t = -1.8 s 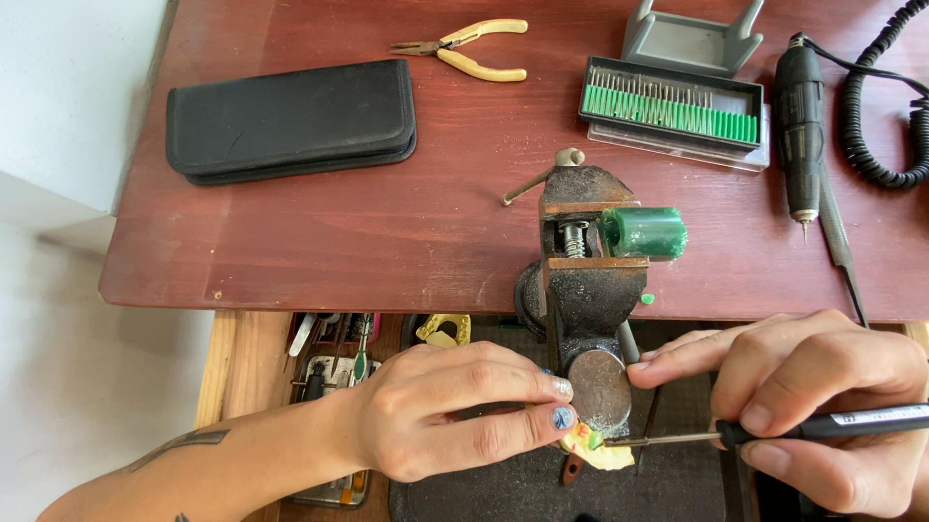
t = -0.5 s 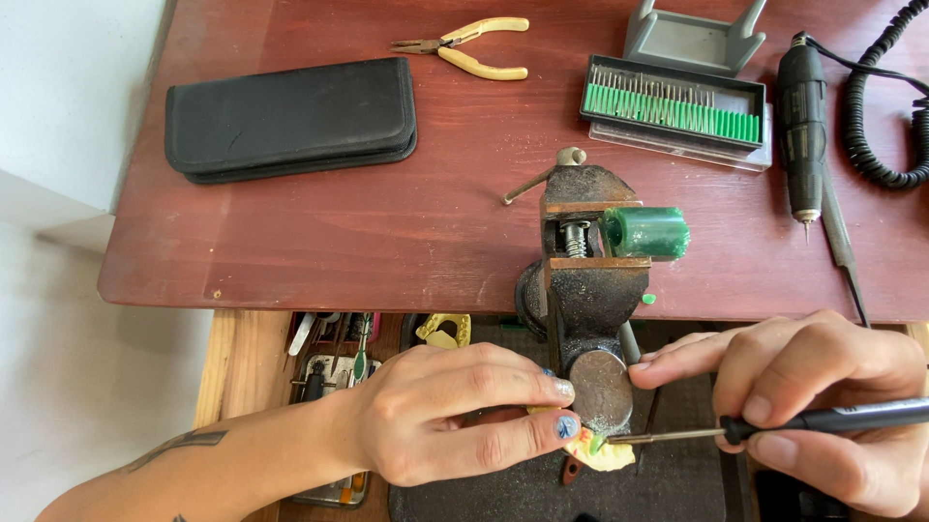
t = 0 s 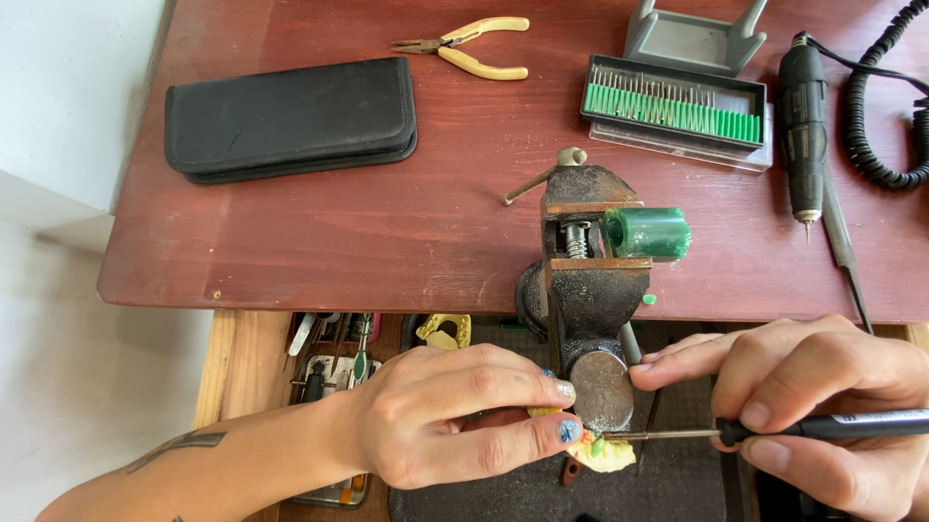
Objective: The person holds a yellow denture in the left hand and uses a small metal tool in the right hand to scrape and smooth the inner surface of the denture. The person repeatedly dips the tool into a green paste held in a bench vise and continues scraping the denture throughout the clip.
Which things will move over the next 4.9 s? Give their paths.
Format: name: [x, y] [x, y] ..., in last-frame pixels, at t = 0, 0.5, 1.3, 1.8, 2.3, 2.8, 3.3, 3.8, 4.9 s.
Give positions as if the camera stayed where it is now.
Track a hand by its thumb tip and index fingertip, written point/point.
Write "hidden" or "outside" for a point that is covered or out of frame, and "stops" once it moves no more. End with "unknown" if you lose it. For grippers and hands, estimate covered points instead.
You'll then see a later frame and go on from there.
yellow denture model: [594, 448] [593, 449] [592, 447] [593, 447] [592, 446] [591, 447] [556, 455] stops
black-handled metal wax tool: [777, 428] [776, 428] [776, 446] [777, 445] [777, 443] [779, 441] [833, 367] [832, 312] [828, 310]
left hand: [555, 431]/[565, 420] [546, 427]/[565, 420] [544, 434]/[560, 416] [542, 434]/[562, 416] [542, 434]/[562, 416] [542, 433]/[562, 415] [528, 423]/[551, 412] [521, 417]/[551, 403] [517, 412]/[557, 401]
right hand: [749, 443]/[763, 425] [755, 439]/[768, 424] [751, 461]/[762, 444] [752, 462]/[763, 445] [753, 459]/[763, 442] [755, 455]/[769, 440] [849, 382]/[854, 356] [861, 331]/[867, 307] [848, 332]/[861, 306]

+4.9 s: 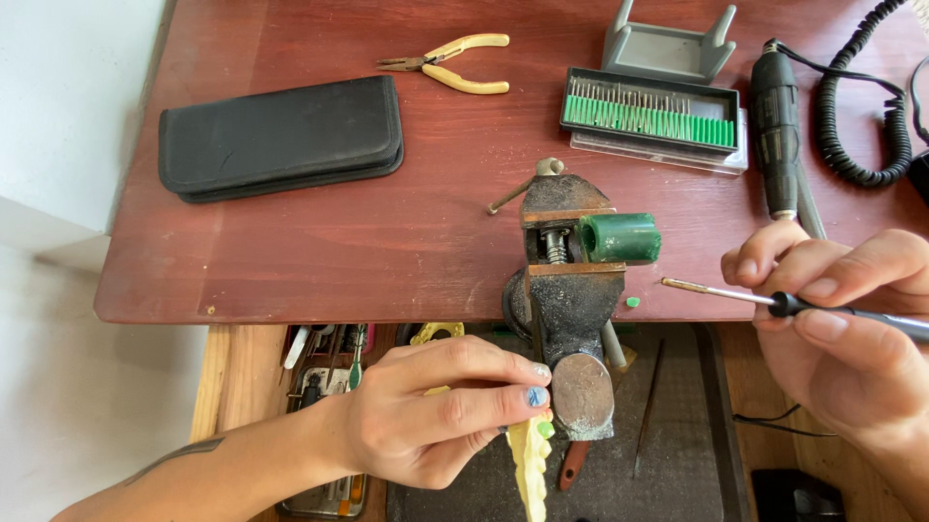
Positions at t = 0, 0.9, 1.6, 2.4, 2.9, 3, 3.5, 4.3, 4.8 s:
black-handled metal wax tool: [798, 306] [793, 278] [792, 278] [791, 277] [763, 393] [741, 418] [727, 418] [720, 418] [719, 418]
left hand: [499, 414]/[536, 402] [517, 409]/[546, 400] [515, 409]/[543, 399] [513, 409]/[544, 399] [509, 408]/[541, 398] stops
right hand: [818, 327]/[828, 302] [804, 301]/[825, 272] [809, 300]/[827, 273] [807, 298]/[829, 273] [781, 405]/[787, 373] [742, 435]/[751, 404] [701, 438]/[714, 418] stops

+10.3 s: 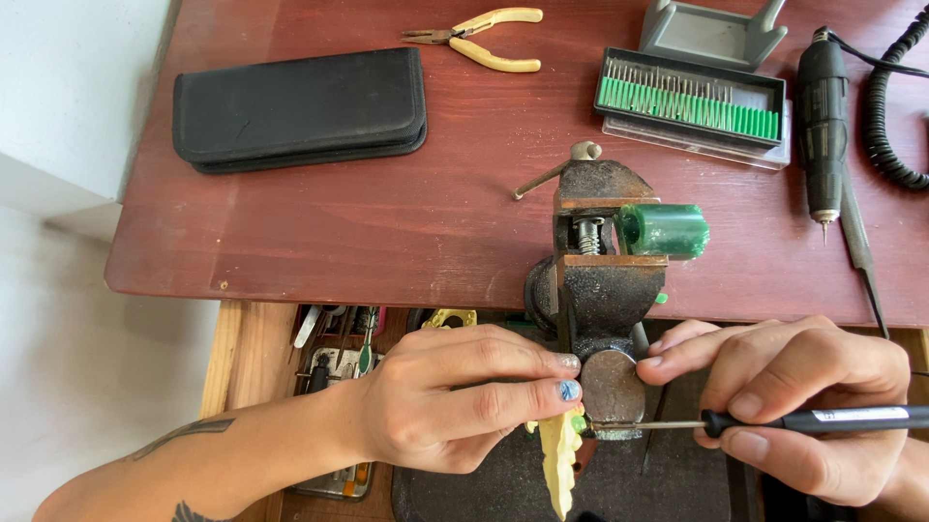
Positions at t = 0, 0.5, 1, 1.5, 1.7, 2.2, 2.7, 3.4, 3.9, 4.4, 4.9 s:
yellow denture model: [559, 442] [559, 443] [558, 443] [557, 443] [557, 444] [557, 443] [565, 444] [581, 445] stops
black-handled metal wax tool: [758, 422] [757, 424] [761, 423] [760, 417] [761, 418] [759, 414] [831, 369] [846, 313] [840, 280] stops
left hand: [537, 411]/[571, 397] [534, 412]/[571, 397] [534, 410]/[571, 399] [532, 410]/[569, 399] [533, 409]/[571, 399] [535, 409]/[569, 399] [519, 397]/[570, 400] [565, 424]/[576, 425] [554, 419]/[576, 422] stops
right hand: [731, 435]/[752, 413] [727, 437]/[750, 417] [735, 438]/[756, 417] [736, 431]/[754, 413] [741, 435]/[754, 413] [735, 426]/[750, 407] [849, 386]/[855, 360] [874, 333]/[884, 309] [861, 299]/[880, 282] stops

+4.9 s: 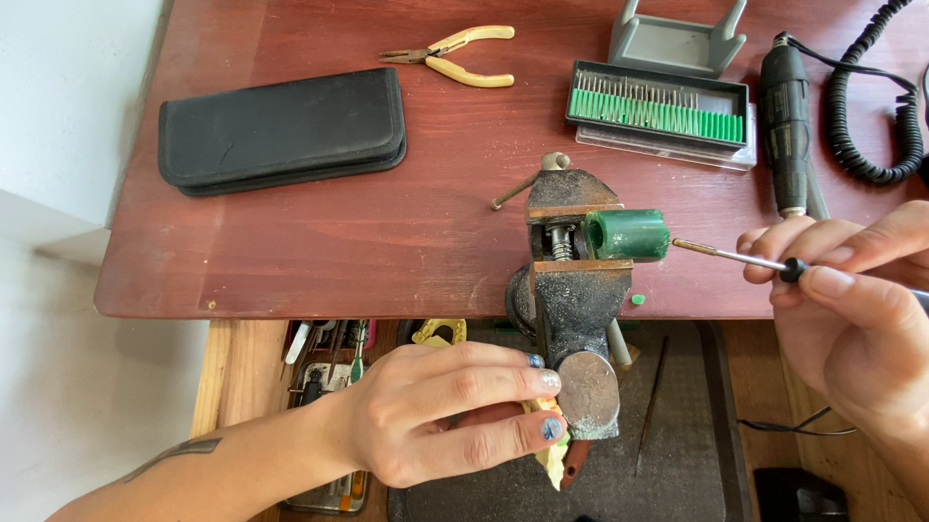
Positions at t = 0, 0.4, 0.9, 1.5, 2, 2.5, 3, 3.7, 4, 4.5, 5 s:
black-handled metal wax tool: [801, 273] [802, 271] [819, 275] [734, 421] [728, 421] [727, 417] [726, 417] [727, 420] [729, 421] [759, 397] [802, 330]
left hand: [529, 422]/[553, 424] [528, 424]/[554, 421] [519, 423]/[551, 412] [494, 408]/[551, 398] [504, 409]/[549, 400] [508, 408]/[549, 401] [506, 411]/[547, 399] [507, 411]/[548, 399] [509, 411]/[550, 399] [513, 414]/[546, 404] [536, 432]/[538, 431]
right hand: [822, 287]/[840, 269] [821, 284]/[841, 270] [840, 289]/[853, 275] [714, 440]/[723, 418] [707, 441]/[718, 420] [703, 436]/[718, 414] [705, 434]/[718, 412] [704, 437]/[720, 416] [707, 438]/[720, 416] [759, 420]/[761, 393] [832, 344]/[837, 323]

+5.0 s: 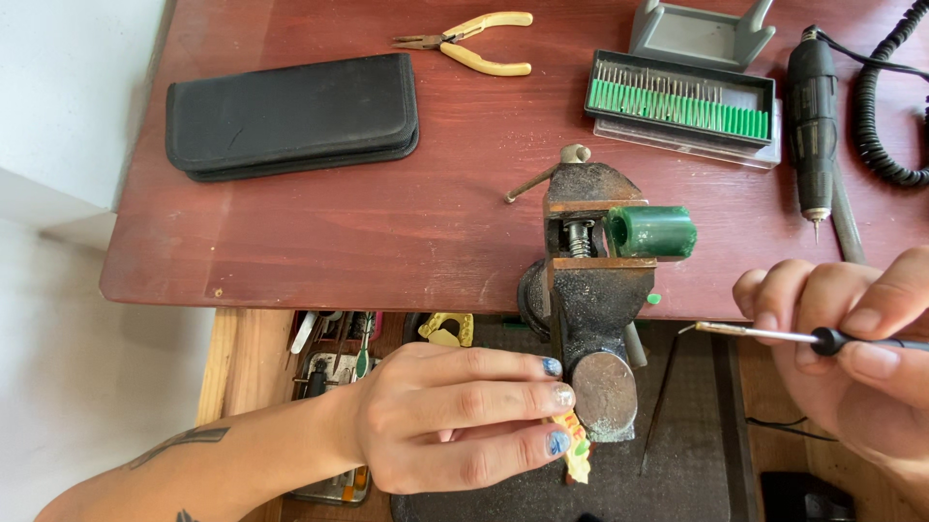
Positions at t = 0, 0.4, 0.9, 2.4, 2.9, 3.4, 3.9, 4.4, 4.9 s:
yellow denture model: [575, 439] [575, 437] [576, 454] [531, 445] [537, 442] [541, 434] [539, 443] stops
black-handled metal wax tool: [829, 341] [831, 326] [835, 313] [825, 274] [824, 273] [843, 282] [761, 435] [750, 431] [748, 428]
left hand: [549, 439]/[552, 438] [553, 447]/[556, 447] [545, 456]/[556, 464] [519, 430]/[544, 412] [525, 432]/[539, 401] [524, 422]/[532, 402] [518, 428]/[542, 406] stops
right hand: [861, 357]/[868, 335] [861, 342]/[868, 320] [864, 331]/[870, 306] [847, 290]/[861, 273] [848, 288]/[862, 271] [866, 299]/[877, 282] [749, 446]/[759, 430] [737, 446]/[749, 426] [727, 443]/[746, 424]

